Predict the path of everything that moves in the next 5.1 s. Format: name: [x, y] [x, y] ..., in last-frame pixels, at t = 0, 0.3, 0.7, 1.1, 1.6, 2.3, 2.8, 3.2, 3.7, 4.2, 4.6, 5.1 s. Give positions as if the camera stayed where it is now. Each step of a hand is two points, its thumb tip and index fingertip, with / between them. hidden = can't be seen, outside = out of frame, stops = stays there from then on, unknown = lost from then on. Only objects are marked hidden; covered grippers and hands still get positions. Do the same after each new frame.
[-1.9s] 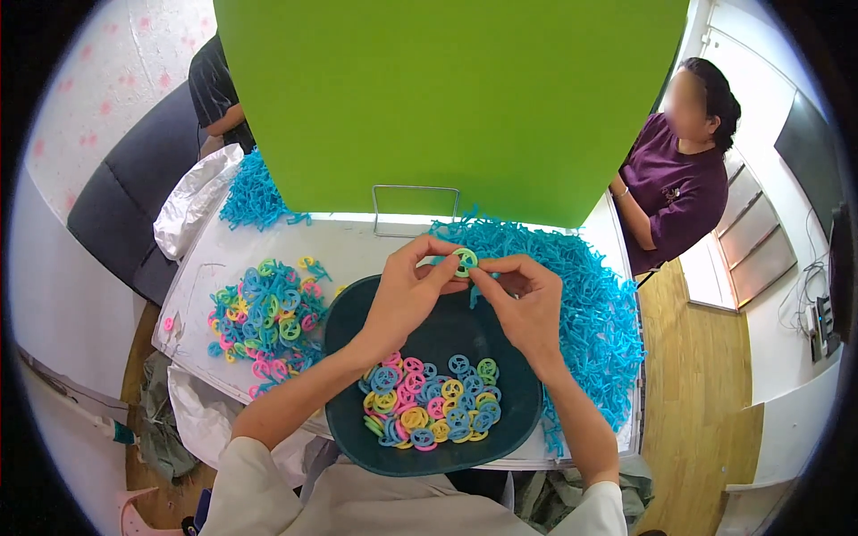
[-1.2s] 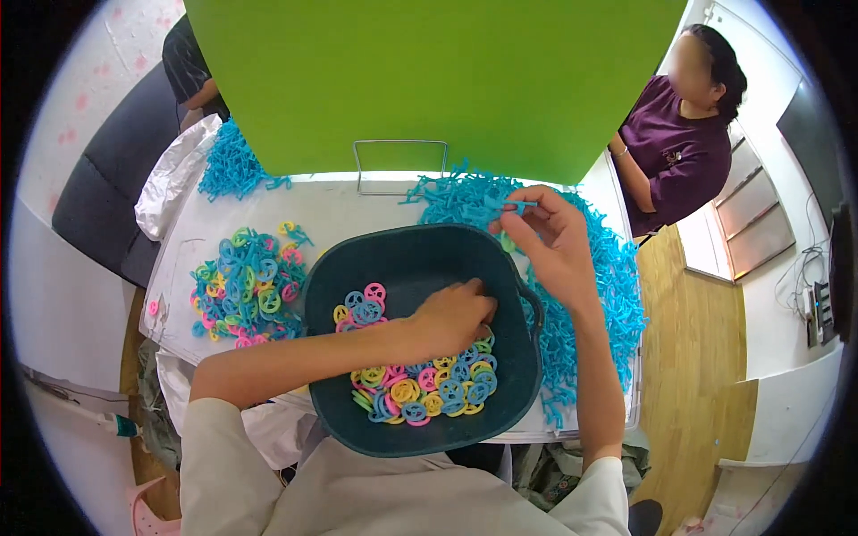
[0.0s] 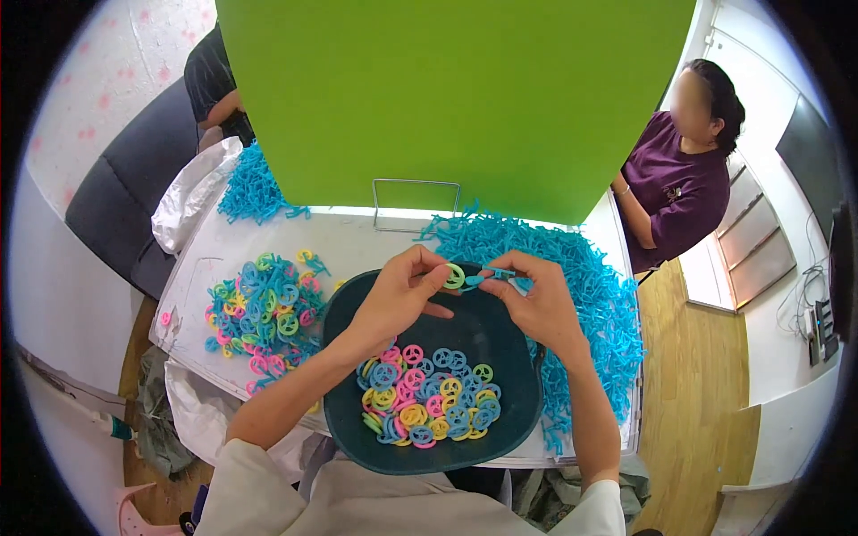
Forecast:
teal toy bicycle frame: [488, 277] [478, 281] [473, 281] [471, 279] [480, 271] [473, 273] [392, 261] hidden hidden hidden hidden hidden
green toy wheel: hidden hidden hidden hidden [485, 300] [484, 301] [388, 292] [270, 265] hidden hidden hidden hidden
pile of toy bicycles: [264, 314] [264, 314] [264, 314] [264, 314] [264, 314] [264, 314] [264, 314] [264, 314] [242, 347] [253, 344] [257, 339] [251, 345]
handful of toy bicycles: hidden hidden hidden hidden hidden hidden hidden hidden hidden [237, 308] [249, 288] [186, 362]
white woven sack: [212, 415] [212, 415] [212, 415] [212, 415] [212, 415] [212, 415] [212, 415] [203, 417] [209, 419] [238, 426] stops
left hand: [447, 266]/[449, 272] [444, 263]/[446, 270] [440, 265]/[441, 270] [437, 271]/[441, 275] [444, 265]/[463, 257] [435, 271]/[446, 262] [228, 404]/[218, 388] [256, 479]/[261, 454] [267, 466]/[245, 423] [298, 402]/[255, 358] [278, 396]/[262, 357] [227, 430]/[213, 408]
right hand: [487, 284]/[489, 274] [479, 290]/[482, 283] [475, 286]/[482, 283] [470, 286]/[476, 286] [484, 268]/[474, 276] [473, 282]/[476, 277] [398, 252]/[390, 252] [265, 292]/[282, 259] [216, 331]/[208, 310] [235, 331]/[234, 293] [256, 300]/[245, 274] [190, 363]/[177, 342]

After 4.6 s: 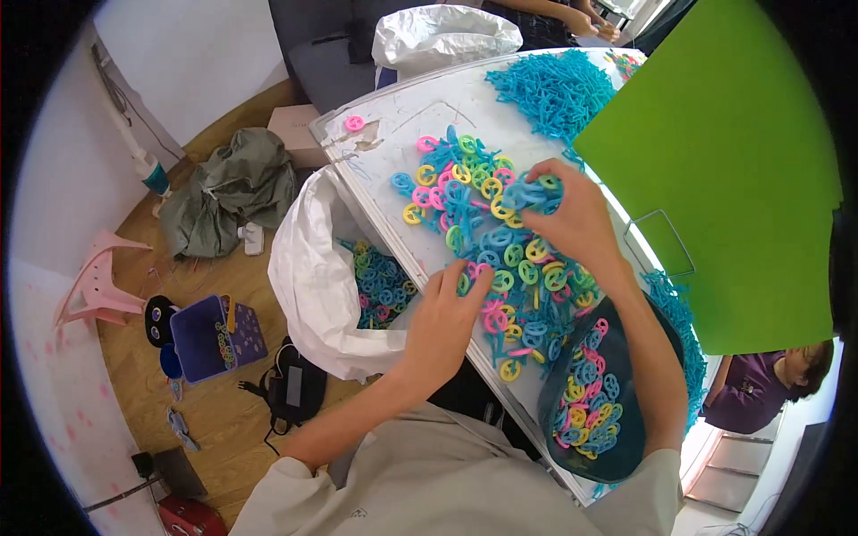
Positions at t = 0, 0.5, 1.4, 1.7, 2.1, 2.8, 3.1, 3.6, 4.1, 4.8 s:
pile of toy bicycles: [499, 248] [519, 262] [493, 262] [489, 258] [474, 271] [497, 268] [483, 272] [453, 274] [428, 246] [389, 268]
handful of toy bicycles: [532, 197] [404, 207] hidden hidden hidden hidden hidden hidden hidden hidden
left hand: [459, 312]/[488, 268] [363, 304]/[367, 270] [484, 137]/[490, 119] [472, 187]/[465, 166] [394, 223]/[390, 207] [449, 259]/[455, 218] [418, 277]/[421, 233] [356, 245]/[362, 225] [437, 209]/[451, 181] [343, 280]/[354, 265]
right hand: [530, 214]/[538, 181] [410, 214]/[410, 176] [484, 188]/[486, 172] [483, 195]/[498, 173] [468, 217]/[469, 187] [545, 217]/[552, 187] [513, 284]/[526, 197] [431, 249]/[421, 203] [383, 320]/[363, 304] [426, 298]/[404, 242]

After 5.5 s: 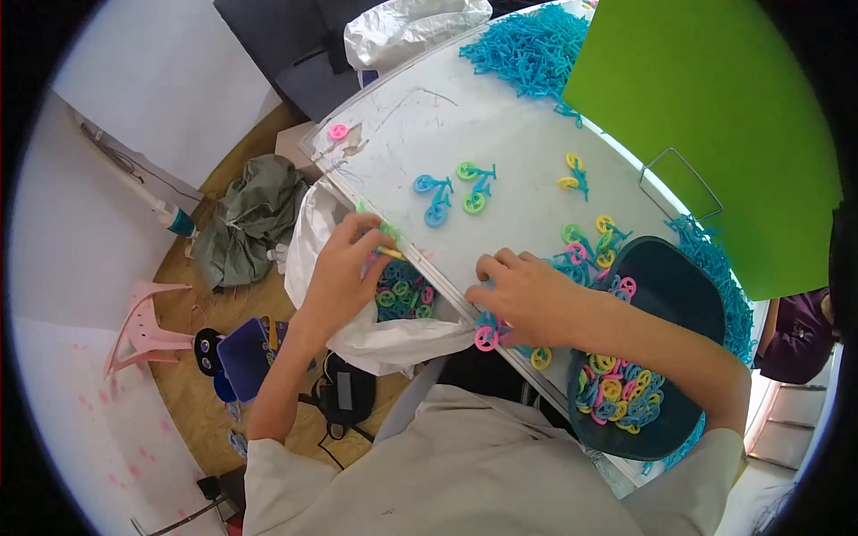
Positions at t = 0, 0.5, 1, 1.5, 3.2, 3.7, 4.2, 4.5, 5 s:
dark green basin of toy wheels: [645, 348] [645, 348] [645, 348] [645, 348] [645, 348] [660, 362] [653, 367] [637, 364] [637, 364]
bunch of toy bicycles: [523, 322] [504, 280] [489, 267] [401, 271] hidden hidden hidden hidden hidden
left hand: [385, 258]/[387, 245] [471, 192]/[477, 160] [428, 226]/[429, 209] [392, 222]/[396, 196] [453, 274]/[466, 239] [641, 289]/[686, 233] [608, 280]/[651, 248] [613, 326]/[634, 316] [679, 298]/[685, 291]
right hand: [498, 328]/[481, 296] [476, 278]/[471, 253] [525, 301]/[509, 230] [410, 281]/[395, 251] [510, 316]/[507, 287] [709, 318]/[707, 310] [705, 333]/[705, 323] [669, 346]/[676, 331] [686, 316]/[689, 308]

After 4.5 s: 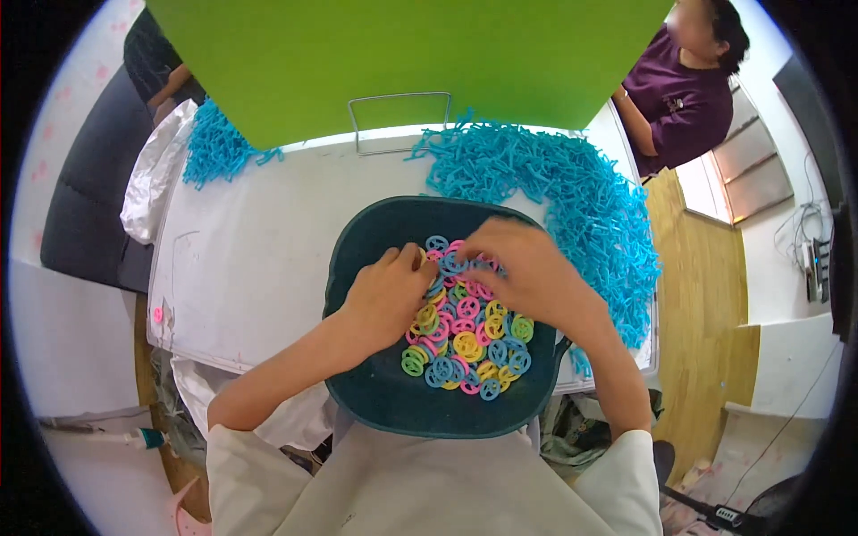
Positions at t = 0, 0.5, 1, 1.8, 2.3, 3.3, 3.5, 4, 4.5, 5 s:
teal toy bicycle frame: hidden hidden hidden [540, 169] [497, 197] [488, 208] [490, 208] [482, 215] [495, 188] [498, 192]
blue toy wheel: hidden hidden hidden hidden hidden [455, 199] [450, 200] [445, 202] [463, 188] [474, 200]
left hand: [416, 296]/[428, 271] [425, 237]/[427, 225] [489, 168]/[490, 159] [481, 206]/[481, 199] [437, 268]/[445, 250] [450, 194]/[445, 193] [448, 196]/[443, 196] [439, 197]/[437, 199] [450, 190]/[458, 177] [462, 200]/[476, 179]
right hand: [473, 275]/[467, 256] [452, 242]/[457, 228] [462, 320]/[461, 302] [524, 184]/[524, 165] [492, 208]/[495, 197] [483, 220]/[485, 211] [483, 219]/[485, 210] [487, 219]/[482, 210] [486, 197]/[484, 197] [496, 194]/[491, 198]

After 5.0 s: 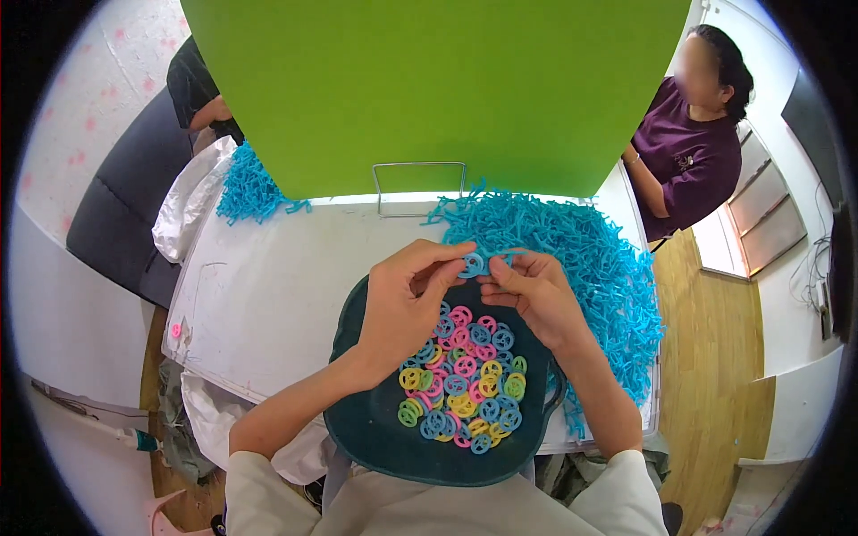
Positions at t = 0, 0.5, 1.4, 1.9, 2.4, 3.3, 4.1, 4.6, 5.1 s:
teal toy bicycle frame: [495, 259] [490, 260] [488, 251] [493, 261] [492, 265] [491, 273] [470, 295] [473, 286] [280, 304]
blue toy wheel: [471, 265] [466, 264] [471, 269] [487, 286] [501, 302] [494, 314] [467, 320] [470, 308] [274, 319]
blue toy wheel: hidden hidden hidden hidden [438, 297] [454, 277] [454, 270] [455, 273] [277, 289]
left hand: [459, 265]/[473, 246] [454, 265]/[465, 252] [460, 277]/[467, 261] [436, 343]/[456, 322] [433, 308]/[440, 287] [448, 278]/[451, 275] [445, 273]/[455, 252] [446, 273]/[454, 259] [272, 275]/[281, 277]
right hand: [493, 261]/[489, 264] [486, 269]/[490, 263] [489, 257]/[482, 237] [480, 269]/[468, 257] [476, 266]/[477, 255] [471, 284]/[478, 258] [472, 284]/[473, 273] [471, 285]/[473, 270] [537, 252]/[530, 244]

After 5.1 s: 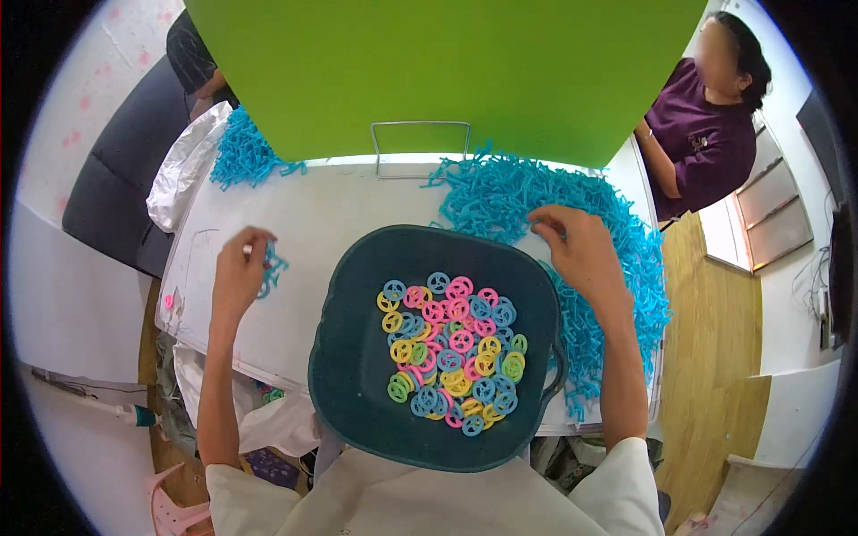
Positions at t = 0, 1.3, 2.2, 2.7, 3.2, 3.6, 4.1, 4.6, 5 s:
teal toy bicycle frame: [271, 269] [286, 315] stops
blue toy wheel: [265, 285] [273, 315] stops
blue toy wheel: [268, 253] [296, 302] stops
teal toy bicycle frame: hidden [521, 201] [551, 191] [519, 221] [478, 248] [481, 245] [492, 234] [499, 230] [492, 225]
blue toy wheel: hidden hidden hidden [470, 263] [444, 239] [448, 243] [467, 245] [476, 240] [466, 237]
left hand: [264, 239]/[273, 241] [495, 198]/[498, 189] [502, 300]/[520, 288] [468, 282]/[470, 262] [440, 234]/[443, 233] [444, 239]/[444, 236] [445, 239]/[471, 221] [455, 246]/[471, 225] [454, 242]/[463, 224]
right hand: [545, 221]/[539, 211] [509, 221]/[523, 180] [539, 196]/[543, 191] [505, 230]/[513, 217] [481, 252]/[480, 243] [481, 253]/[483, 248] [494, 243]/[484, 240] [500, 234]/[490, 238] [493, 233]/[488, 224]

